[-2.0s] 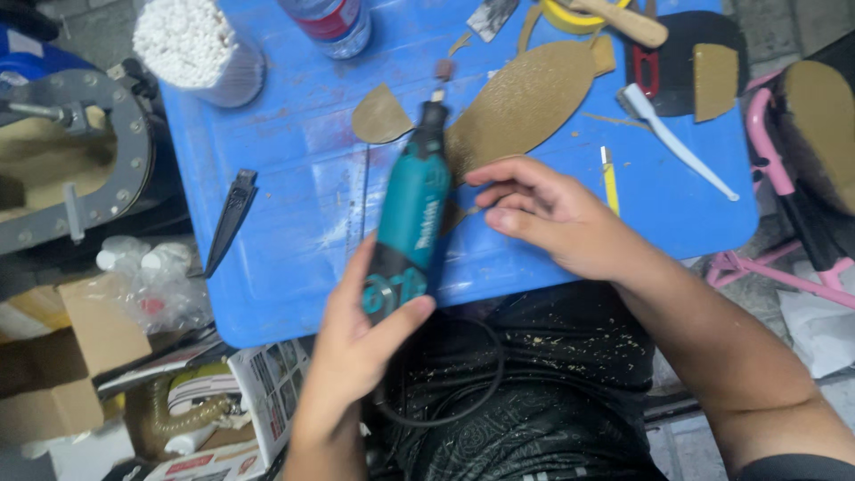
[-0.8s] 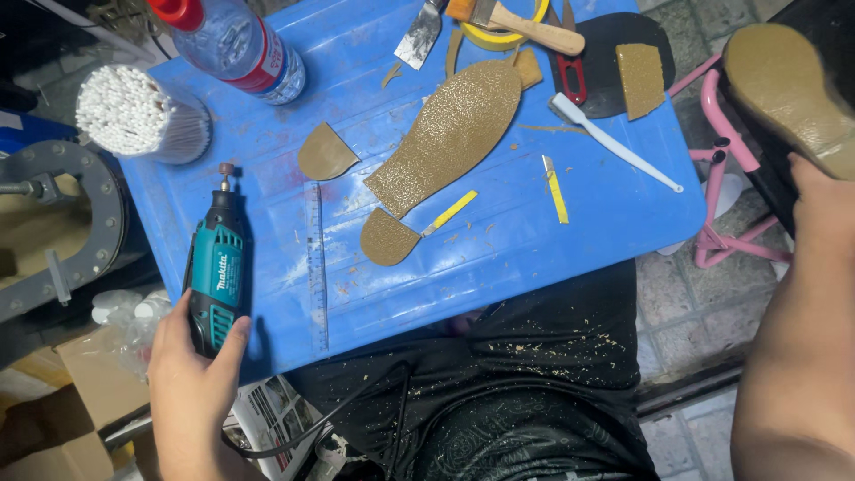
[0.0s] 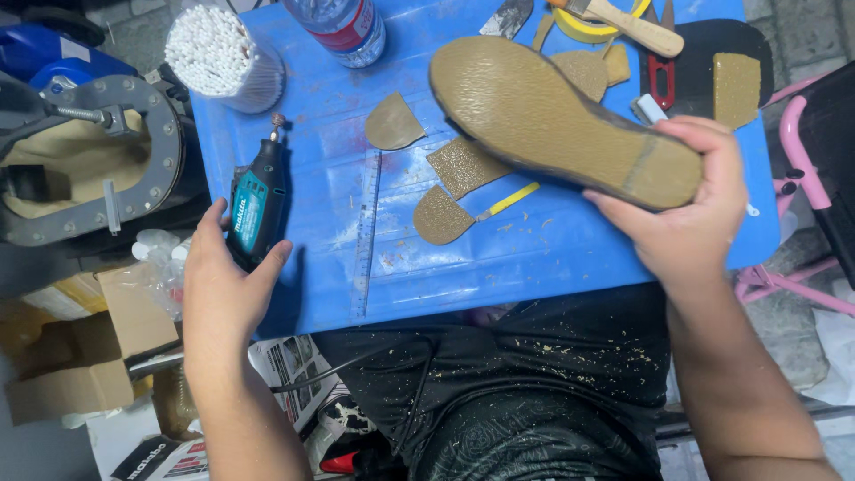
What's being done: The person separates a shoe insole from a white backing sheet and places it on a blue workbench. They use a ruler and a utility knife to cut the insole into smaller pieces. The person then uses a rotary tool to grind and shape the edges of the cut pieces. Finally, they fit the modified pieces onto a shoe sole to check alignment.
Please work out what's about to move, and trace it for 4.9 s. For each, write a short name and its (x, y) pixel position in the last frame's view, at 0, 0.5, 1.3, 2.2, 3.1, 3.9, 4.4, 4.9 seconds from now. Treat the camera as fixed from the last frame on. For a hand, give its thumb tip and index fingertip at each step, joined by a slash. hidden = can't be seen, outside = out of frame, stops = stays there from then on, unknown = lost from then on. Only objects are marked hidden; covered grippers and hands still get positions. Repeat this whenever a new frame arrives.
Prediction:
teal rotary tool: (258, 207) (298, 200) stops
shoe with tan sole: (564, 123) (486, 145) (495, 150) (493, 148) (499, 139) (496, 142) (492, 151) (490, 173)
tan rubber heel piece: (441, 216) (441, 216) (441, 216) (435, 231) (583, 159) (582, 161) (579, 167) (594, 180)
left hand: (288, 249)/(219, 202) (344, 228)/(275, 155) (455, 202)/(475, 106) (480, 200)/(502, 118) (509, 203)/(533, 121) (528, 201)/(546, 132) (502, 206)/(527, 125) (512, 184)/(538, 138)
right hand: (591, 189)/(667, 137) (525, 199)/(571, 139) (448, 275)/(416, 238) (418, 258)/(439, 233) (567, 207)/(628, 152) (568, 208)/(625, 154) (568, 212)/(620, 163) (583, 219)/(628, 178)

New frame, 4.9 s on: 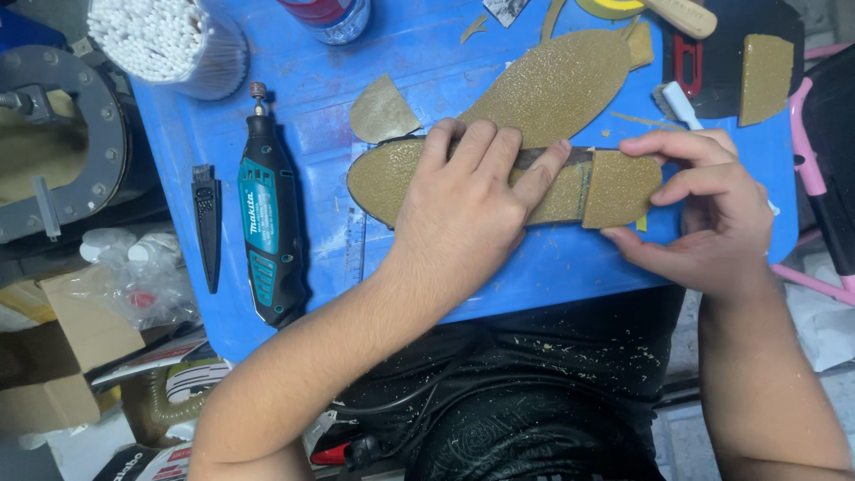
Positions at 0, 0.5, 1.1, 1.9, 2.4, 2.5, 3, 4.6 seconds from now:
shoe with tan sole: (501, 184) (496, 186) (490, 180) (480, 175) outside stops
tan rubber heel piece: (621, 188) (621, 190) (618, 184) (693, 105) (624, 179) (605, 191) (365, 267) (434, 235)
left hand: (524, 192)/(557, 138) (527, 195)/(561, 140) (518, 220)/(560, 137) (513, 235)/(545, 130) (559, 202)/(553, 176) (511, 194)/(500, 198) (344, 246)/(362, 230) (293, 293)/(262, 271)
right hand: (601, 227)/(661, 187) (600, 226)/(652, 190) (595, 225)/(657, 172) (718, 129)/(708, 119) (642, 201)/(633, 178) (625, 217)/(618, 192) (543, 256)/(555, 160) (672, 213)/(679, 187)

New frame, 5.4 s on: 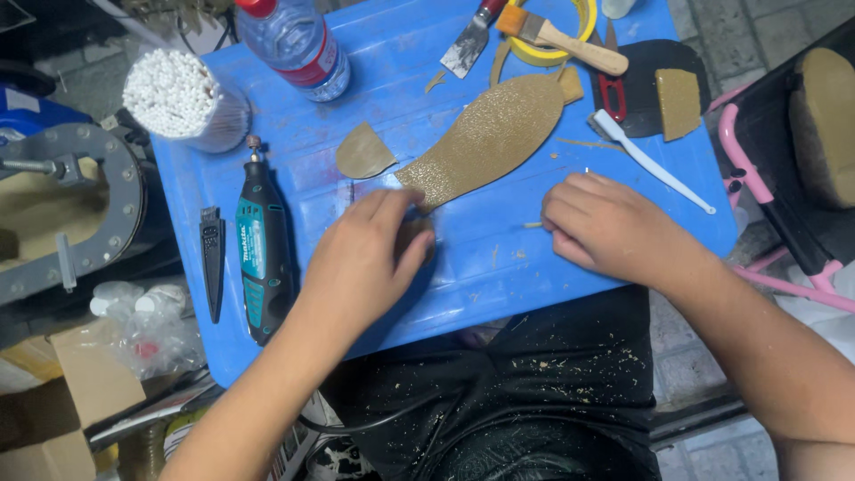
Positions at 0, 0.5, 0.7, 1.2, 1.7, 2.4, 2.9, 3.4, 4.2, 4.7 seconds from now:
teal rotary tool: (263, 247) (263, 247) (263, 247) (263, 247) (263, 247) (263, 247) (263, 247) (288, 244) (530, 144) (554, 129)
tan rubber heel piece: (414, 237) (414, 237) (414, 237) (414, 237) (414, 237) (409, 246) (212, 286) (97, 319) (466, 224) (467, 220)
long tan rubber sole piece: (486, 138) (502, 135) (475, 117) (425, 55) (412, 58) stops
yellow-handled blade: (540, 224) (571, 169) (581, 150) (610, 98) (602, 98) (604, 79) stops
wooden-handled paintbrush: (561, 40) (565, 48) (564, 49) (665, 71) (630, 65) (625, 54) stops
yellow tape roll: (548, 24) (548, 24) (548, 24) (548, 24) (514, 103) (470, 207) (437, 208) stops
left hand: (426, 243)/(412, 202) (502, 186)/(469, 78) (483, 158)/(437, 65) (497, 75)/(496, 23) unknown
right hand: (559, 229)/(560, 215) (597, 79)/(607, 62) (580, 82)/(589, 61) (696, 94)/(704, 87) (650, 99)/(654, 89) (500, 253)/(500, 203) (327, 281)/(313, 234) (264, 261)/(283, 174) (542, 132)/(474, 98) (563, 110)/(508, 100)

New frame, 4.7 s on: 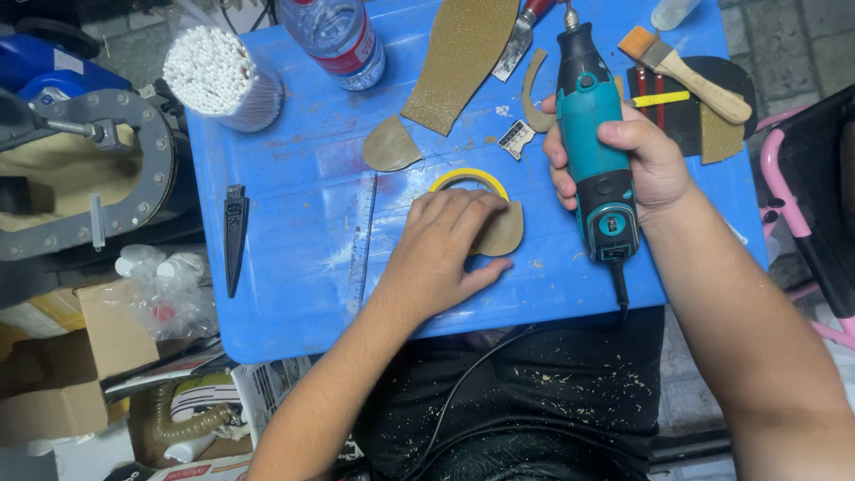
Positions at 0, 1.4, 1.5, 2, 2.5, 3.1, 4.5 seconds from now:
teal rotary tool: (596, 144) (775, 87) (785, 103) (780, 142) outside (789, 193) (604, 222)
tan rubber heel piece: (498, 228) (508, 203) (514, 168) (519, 162) (519, 162) (519, 162) (481, 195)
wooden-handled paintbrush: (684, 75) (684, 75) (684, 75) (684, 75) (626, 53) hidden (632, 73)
black rubber pad: (692, 107) (692, 107) (692, 107) (692, 107) (692, 107) (659, 115) (486, 214)
left hand: (506, 266)/(501, 202) (507, 239)/(507, 172) (512, 211)/(510, 145) (643, 155)/(698, 117) (671, 141)/(697, 103) (619, 105)/(608, 13) (486, 201)/(465, 167)
right hand: (611, 127)/(551, 109) (838, 57)/(765, 52) (824, 69)/(771, 62) (798, 97)/(758, 104) outside/(850, 100) (837, 157)/(746, 137) (610, 217)/(559, 176)

